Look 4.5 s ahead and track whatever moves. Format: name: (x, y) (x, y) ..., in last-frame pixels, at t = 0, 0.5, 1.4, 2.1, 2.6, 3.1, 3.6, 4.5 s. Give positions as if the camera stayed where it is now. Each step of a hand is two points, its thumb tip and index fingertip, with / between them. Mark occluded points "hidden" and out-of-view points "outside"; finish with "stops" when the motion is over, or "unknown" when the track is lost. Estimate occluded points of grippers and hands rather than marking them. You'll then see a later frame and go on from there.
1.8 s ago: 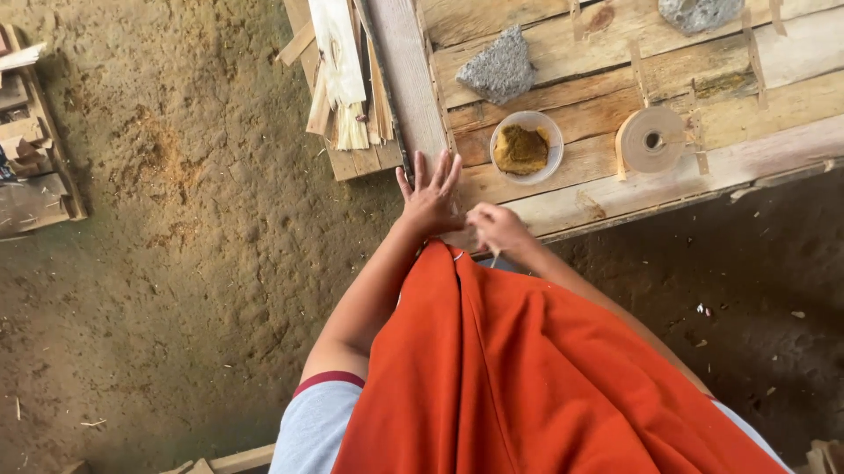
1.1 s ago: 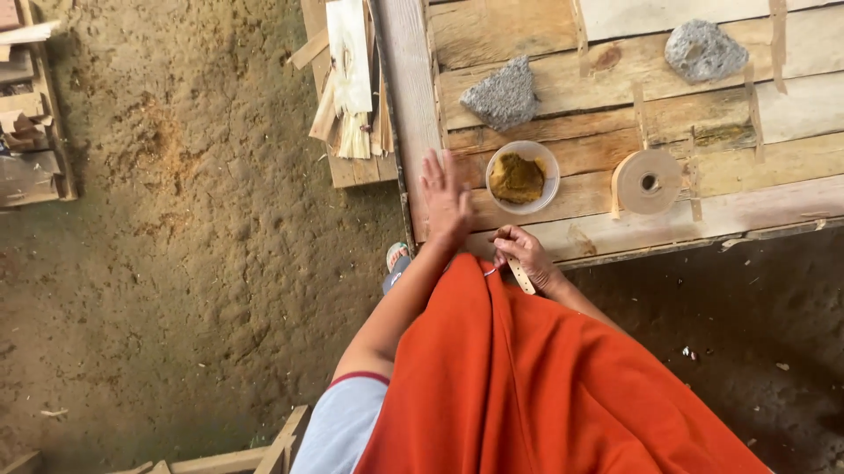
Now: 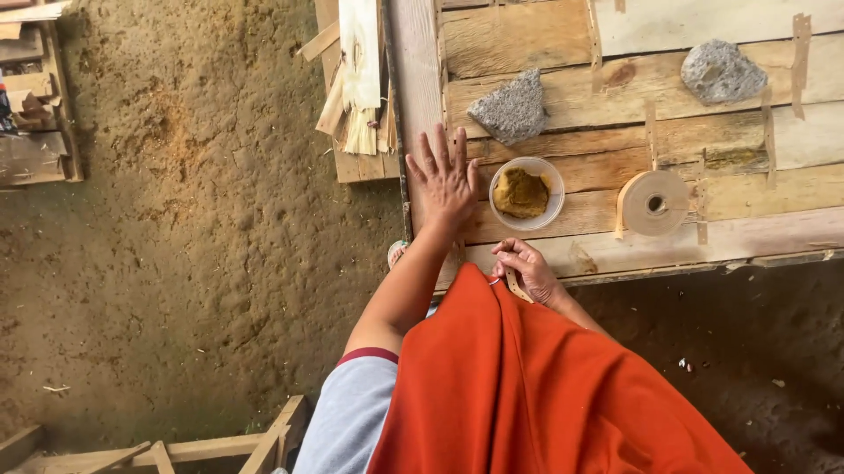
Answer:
strip of perforated brown tape: (517, 286) (517, 281) (518, 288) (518, 289) (514, 287) (534, 223) (542, 206) (534, 185)
left hand: (473, 160)/(460, 128) (488, 199)/(479, 161) (484, 149)/(470, 117) (468, 159)/(443, 123) (482, 197)/(466, 164) (529, 231)/(524, 189) (513, 225)/(512, 213) (517, 198)/(509, 191)
right hand: (500, 254)/(495, 248) (501, 253)/(497, 246) (499, 255)/(497, 247) (500, 255)/(497, 250) (502, 256)/(497, 245) (538, 243)/(540, 219) (558, 206)/(561, 177) (575, 183)/(599, 152)

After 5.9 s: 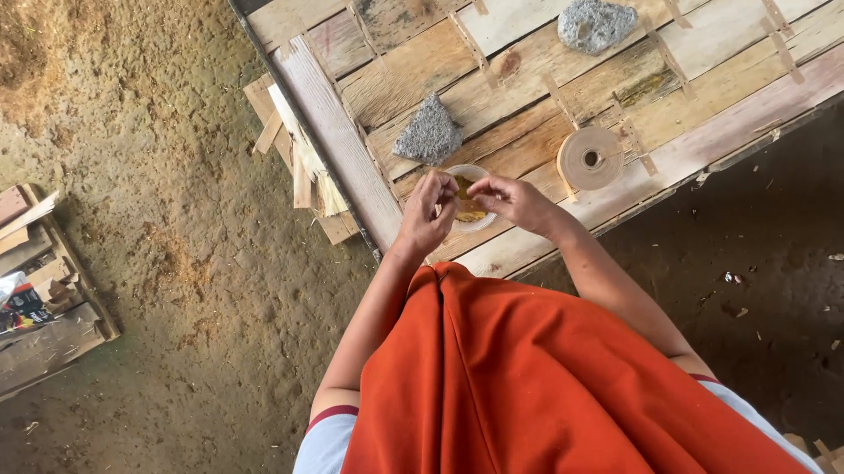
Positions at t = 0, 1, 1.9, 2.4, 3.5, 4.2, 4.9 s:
triangular gray stone: (429, 133) (429, 133) (429, 133) (425, 126) outside outside outside
strip of perforated brown tape: (455, 192) (459, 198) (442, 166) (424, 157) outside (311, 4) (557, 32)
left hand: (454, 199)/(454, 191) (456, 193)/(434, 175) (438, 165)/(445, 173) (405, 151)/(401, 155) outside outside (565, 23)/(561, 26)
right hand: (475, 202)/(467, 196) (470, 201)/(470, 209) (463, 160)/(462, 160) (436, 152)/(427, 93) outside (340, 16)/outside (592, 63)/(594, 18)

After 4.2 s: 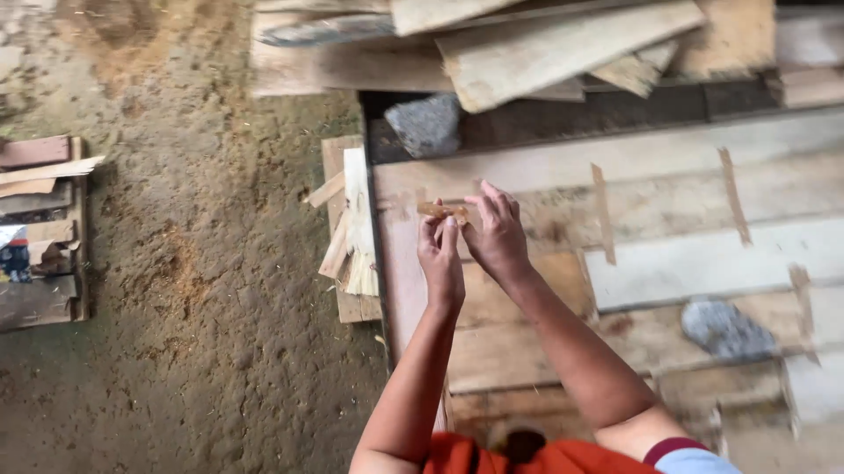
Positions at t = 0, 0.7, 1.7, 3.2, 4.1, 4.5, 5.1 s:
rounded gray stone: (725, 329) (712, 320) (504, 187) hidden hidden (422, 106) (422, 106)
clear plastic cup with yellow sponge: (522, 445) (522, 445) (522, 445) (510, 438) (561, 440) (521, 302) (483, 186)
roll of brown paper tape: (672, 473) (672, 473) hidden (658, 455) (624, 424) (575, 267) (517, 125)
strip of perforated brown tape: (442, 211) (684, 347) (493, 214) (472, 408) (502, 404) (447, 275) (404, 167)
left hand: (450, 218)/(445, 212) (704, 361)/(696, 355) (509, 223)/(500, 224) (498, 450)/(480, 411) (532, 460)/(512, 408) (490, 321)/(452, 275) (456, 202)/(410, 172)
right hand: (463, 224)/(467, 200) (705, 378)/(725, 342) (518, 222)/(526, 174) (614, 444)/(610, 408) outside/(630, 401) (567, 313)/(581, 241) (510, 154)/(517, 121)

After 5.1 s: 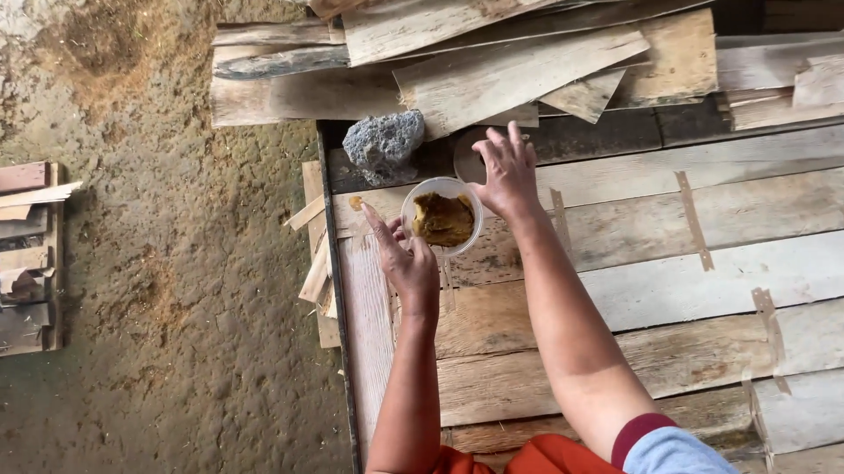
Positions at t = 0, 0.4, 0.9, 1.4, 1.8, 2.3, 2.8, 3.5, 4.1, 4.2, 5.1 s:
clear plastic cup with yellow sponge: (442, 217) (451, 211) (454, 196) (479, 137) (472, 152) (472, 152) (472, 152) (472, 152) hidden hidden hidden
roll of brown paper tape: (477, 154) (457, 156) (457, 156) (457, 156) (457, 156) (457, 156) (457, 156) (457, 156) hidden hidden hidden
strip of perforated brown tape: (356, 203) (364, 194) (369, 179) (421, 192) (443, 301) outside outside outside outside outside outside
left hand: (413, 235)/(361, 208) (420, 229)/(371, 202) (424, 216)/(377, 182) (439, 210)/(425, 191) (441, 323)/(435, 306) outside outside outside/(594, 443) outside outside (784, 375)/(759, 338)
right hand: (470, 184)/(476, 152) (484, 188)/(500, 175) (501, 165)/(501, 171) (502, 145)/(534, 127) (481, 305)/(483, 279) outside outside outside outside outside outside

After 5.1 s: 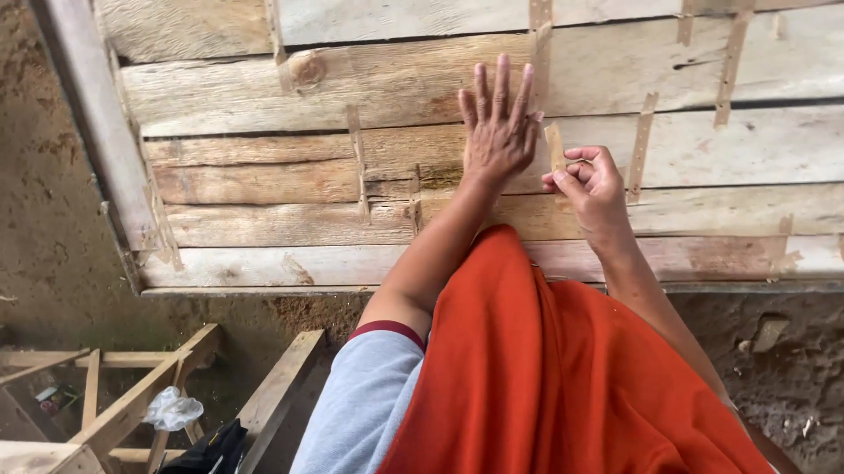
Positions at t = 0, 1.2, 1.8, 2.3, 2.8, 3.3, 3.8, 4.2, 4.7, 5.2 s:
strip of perforated brown tape: (557, 155) outside outside outside outside outside outside outside outside outside
left hand: (538, 113)/(524, 66) outside outside outside outside outside outside outside outside outside
right hand: (559, 172)/(569, 159) (824, 238)/outside outside outside outside outside outside outside outside outside

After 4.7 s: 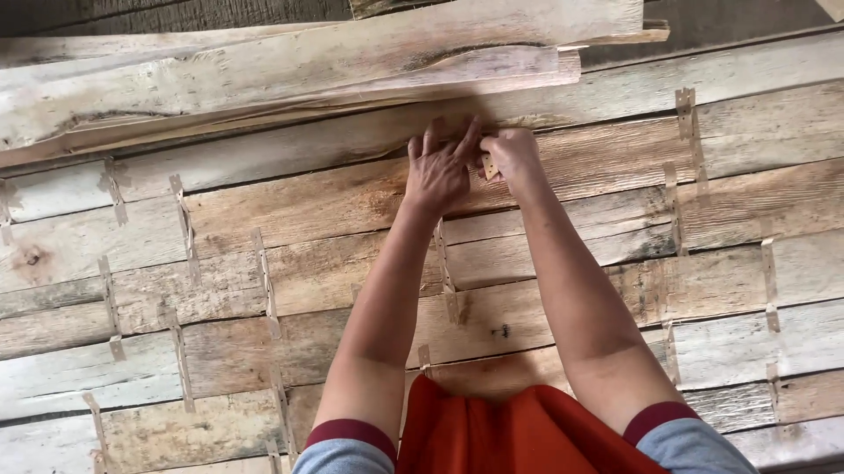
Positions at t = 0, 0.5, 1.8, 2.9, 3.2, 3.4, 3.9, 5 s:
strip of perforated brown tape: (487, 161) (489, 167) (487, 149) (484, 147) (483, 143) (481, 140) (480, 142) (526, 183)
left hand: (456, 166)/(479, 119) (463, 166)/(481, 124) (485, 153)/(477, 124) (469, 145)/(469, 114) (470, 144)/(471, 113) (469, 145)/(473, 110) (470, 147)/(472, 111) (509, 181)/(493, 148)
right hand: (483, 143)/(482, 148) (482, 153)/(480, 150) (489, 160)/(497, 146) (494, 173)/(520, 142) (488, 154)/(517, 134) (483, 149)/(520, 132) (489, 154)/(518, 133) (536, 208)/(541, 156)

